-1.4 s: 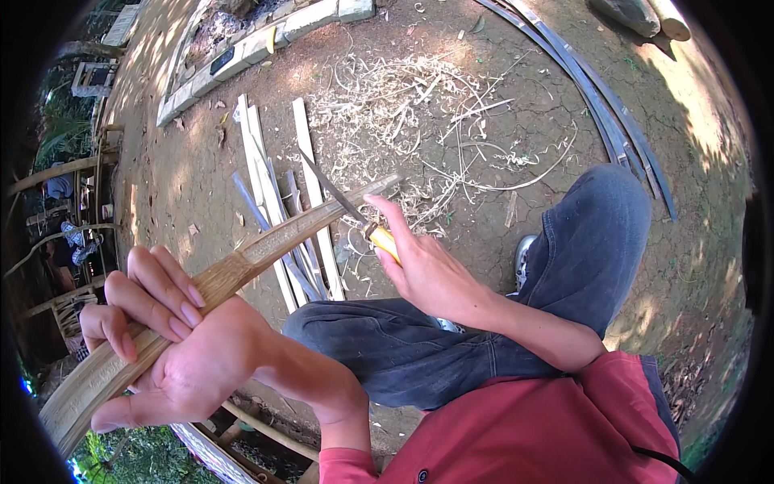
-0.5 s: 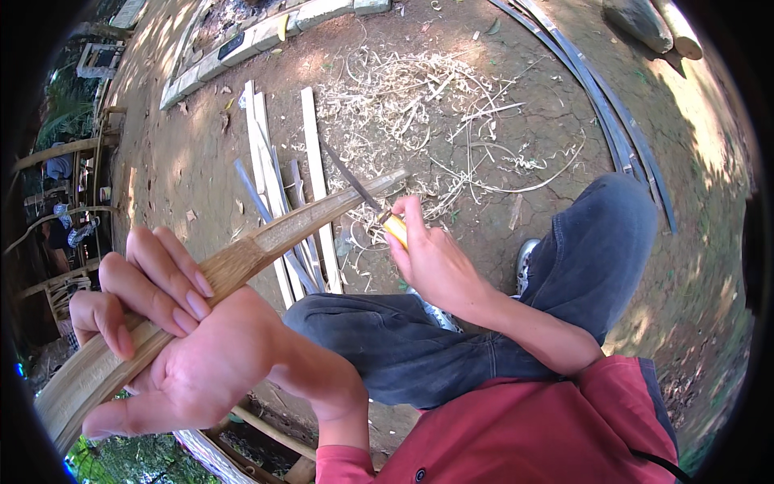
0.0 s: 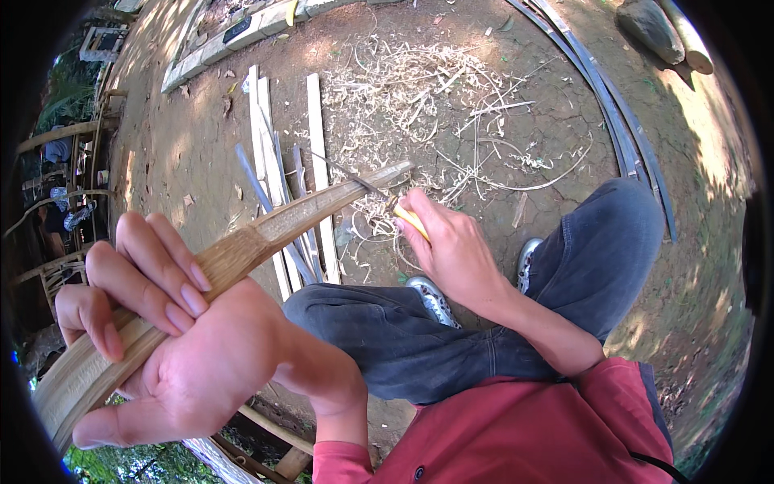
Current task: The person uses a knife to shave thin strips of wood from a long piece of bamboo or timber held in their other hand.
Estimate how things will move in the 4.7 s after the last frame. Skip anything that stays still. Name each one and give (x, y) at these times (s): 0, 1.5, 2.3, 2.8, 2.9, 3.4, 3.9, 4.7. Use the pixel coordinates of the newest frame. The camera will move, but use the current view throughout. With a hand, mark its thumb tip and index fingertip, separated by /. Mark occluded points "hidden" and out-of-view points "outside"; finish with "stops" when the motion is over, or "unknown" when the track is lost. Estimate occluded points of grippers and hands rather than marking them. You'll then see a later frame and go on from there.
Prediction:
long bamboo slat: (256, 242) (264, 239) (252, 245) (253, 246) (249, 235) (246, 234) (229, 225) (229, 217)
yellow-handled knife: (388, 200) (383, 203) (378, 192) (382, 190) (400, 178) (382, 178) (355, 193) (386, 181)
left hand: (90, 446)/(119, 321) (89, 446)/(120, 324) (82, 418)/(119, 315) (86, 424)/(124, 317) (73, 410)/(113, 302) (72, 408)/(113, 297) (54, 366)/(103, 276) (45, 365)/(95, 262)
right hand: (405, 222)/(412, 208) (402, 240)/(392, 214) (397, 222)/(389, 200) (399, 219)/(390, 199) (412, 201)/(405, 183) (397, 209)/(390, 191) (379, 224)/(367, 202) (398, 205)/(392, 188)

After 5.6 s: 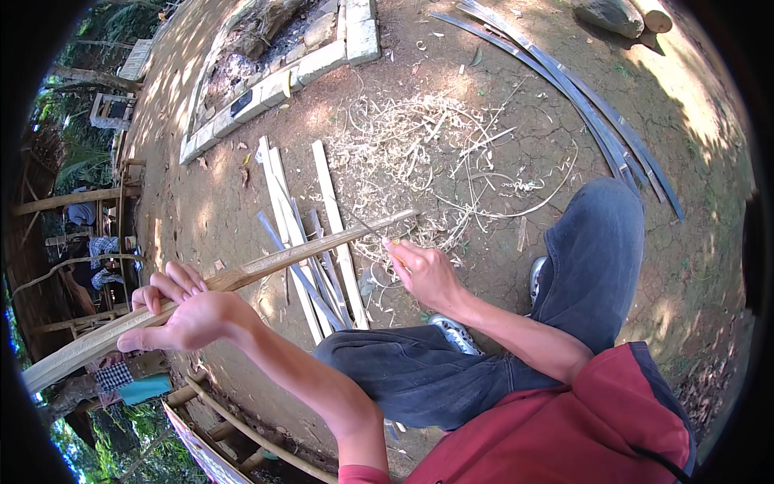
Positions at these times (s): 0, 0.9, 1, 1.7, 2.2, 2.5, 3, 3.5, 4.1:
long bamboo slat: (247, 273) (242, 259) (250, 259) (262, 253) (259, 259) (260, 259) (254, 264) stops
yellow-handled knife: (382, 238) (379, 236) (361, 243) (394, 226) (390, 225) (400, 230) (394, 230) (389, 230) (366, 244)
left hand: (113, 353)/(152, 298) (103, 324)/(144, 279) (103, 325)/(147, 279) (99, 331)/(150, 270) (104, 342)/(151, 287) (103, 342)/(149, 283) (103, 340)/(149, 280) (107, 347)/(150, 281) (107, 343)/(153, 288)
right hand: (394, 260)/(387, 244) (395, 259)/(386, 243) (383, 266)/(373, 248) (406, 251)/(398, 235) (401, 250)/(393, 235) (406, 253)/(398, 238) (406, 248)/(400, 233) (402, 249)/(395, 236) (387, 263)/(377, 249)

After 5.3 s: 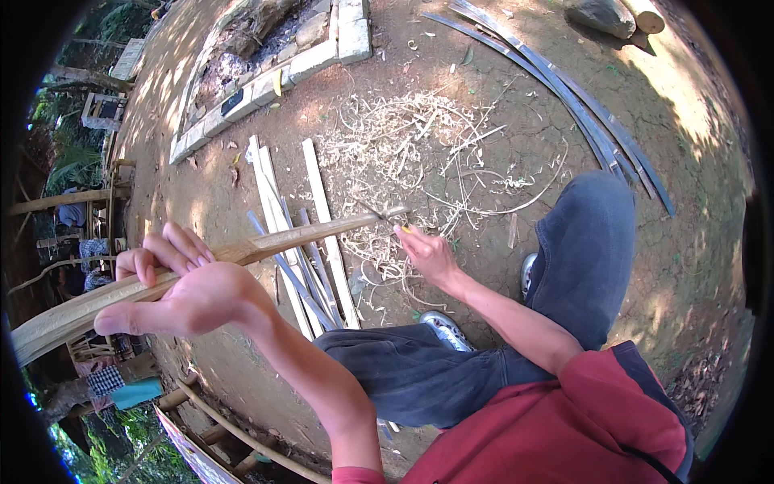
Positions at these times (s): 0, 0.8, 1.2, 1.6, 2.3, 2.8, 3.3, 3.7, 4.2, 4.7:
long bamboo slat: (254, 249) (252, 253) (258, 252) (260, 250) (268, 239) (259, 240) (288, 230) (316, 220) (287, 230) (281, 251)
yellow-handled knife: (392, 221) (375, 227) (399, 227) (369, 226) (398, 230) (392, 229) (402, 232) (403, 226) (394, 234) (396, 235)
left hand: (95, 328)/(148, 273) (95, 322)/(139, 259) (93, 320)/(150, 260) (96, 325)/(152, 262) (88, 315)/(160, 249) (86, 311)/(152, 242) (77, 311)/(163, 238) (85, 335)/(184, 243) (83, 322)/(165, 247) (95, 346)/(164, 279)
right hand: (399, 244)/(391, 230) (390, 250)/(382, 234) (410, 240)/(403, 225) (388, 247)/(381, 232) (402, 249)/(404, 233) (398, 252)/(399, 236) (409, 253)/(402, 239) (408, 244)/(403, 227) (406, 254)/(401, 242) (408, 258)/(401, 243)

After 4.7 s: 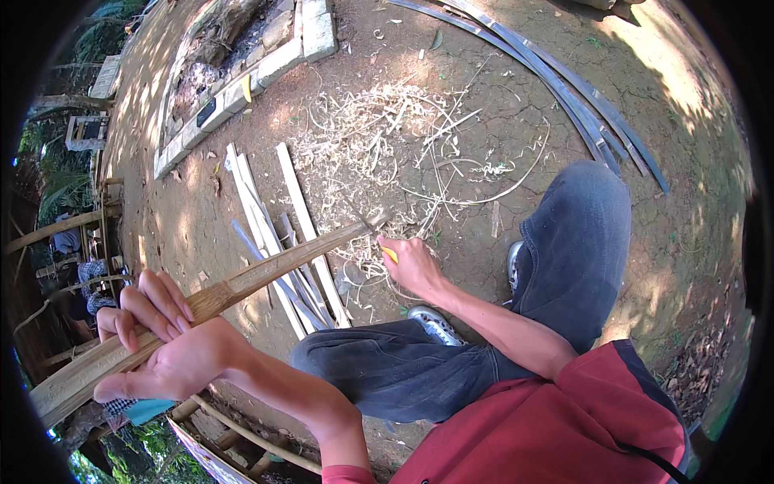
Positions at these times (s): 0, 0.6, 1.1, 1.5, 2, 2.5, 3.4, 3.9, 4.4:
long bamboo slat: (231, 290) (227, 289) (225, 288) (224, 282) (225, 282) (233, 273) (219, 281) (217, 281) (224, 280)
yellow-handled knife: (374, 234) (357, 238) (377, 237) (382, 231) (358, 239) (382, 231) (364, 238) (374, 232) (396, 237)
left hand: (92, 400)/(135, 331) (84, 397)/(128, 321) (85, 391)/(127, 317) (83, 383)/(125, 308) (78, 380)/(124, 305) (79, 385)/(125, 293) (82, 368)/(124, 301) (78, 362)/(122, 296) (80, 374)/(130, 305)
right hand: (387, 256)/(379, 241) (374, 258)/(374, 235) (391, 260)/(383, 233) (397, 259)/(384, 232) (377, 263)/(369, 233) (390, 252)/(386, 229) (378, 260)/(370, 230) (387, 252)/(382, 229) (407, 253)/(403, 242)

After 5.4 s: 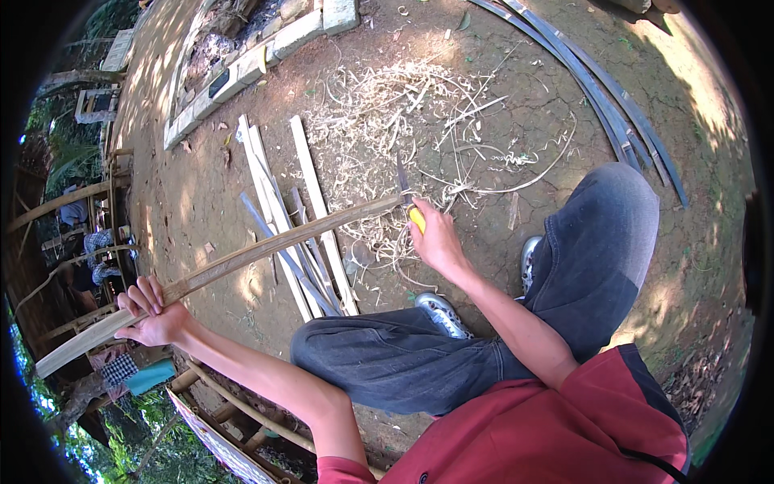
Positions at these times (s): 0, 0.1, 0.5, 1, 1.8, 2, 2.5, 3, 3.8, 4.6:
long bamboo slat: (224, 265) (225, 262) (223, 275) (223, 275) (220, 275) (217, 275) (217, 286) stops
yellow-handled knife: (409, 201) (410, 200) (407, 209) (404, 214) (378, 225) (360, 232) (371, 220) (376, 215) (395, 208) (396, 206)
left hand: (111, 337)/(136, 310) (113, 336)/(136, 308) (118, 343)/(141, 317) (117, 337)/(142, 319) (110, 347)/(134, 313) (105, 352)/(131, 313) (100, 378)/(135, 328) (101, 405)/(140, 342) (100, 401)/(140, 342) (100, 394)/(139, 338)
right hand: (416, 222)/(419, 200) (416, 228)/(418, 206) (416, 234)/(416, 212) (414, 239)/(412, 216) (394, 248)/(387, 226) (383, 257)/(369, 234) (396, 248)/(379, 225) (403, 233)/(386, 212) (410, 233)/(399, 213) (405, 227)/(396, 207)

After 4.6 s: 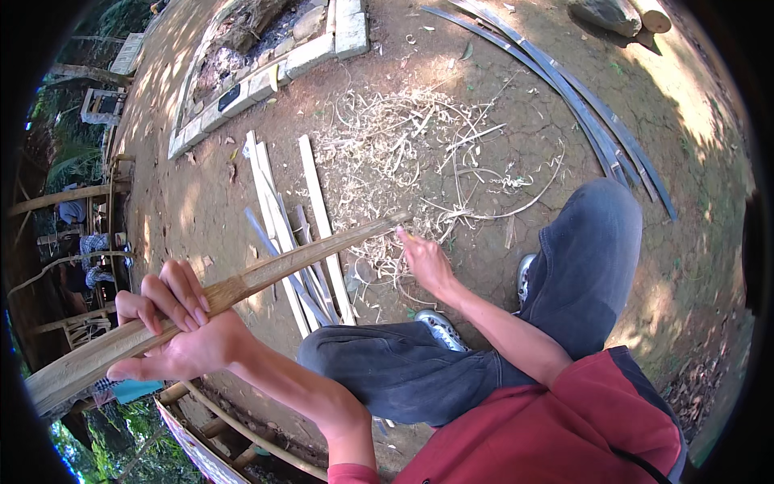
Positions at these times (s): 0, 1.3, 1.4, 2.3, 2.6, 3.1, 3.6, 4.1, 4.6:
left hand: (104, 378)/(154, 325) (109, 387)/(157, 329) (107, 385)/(157, 326) (102, 381)/(152, 328) (100, 380)/(152, 326) (99, 373)/(149, 321) (100, 378)/(151, 323) (99, 375)/(150, 320) (100, 362)/(144, 316)

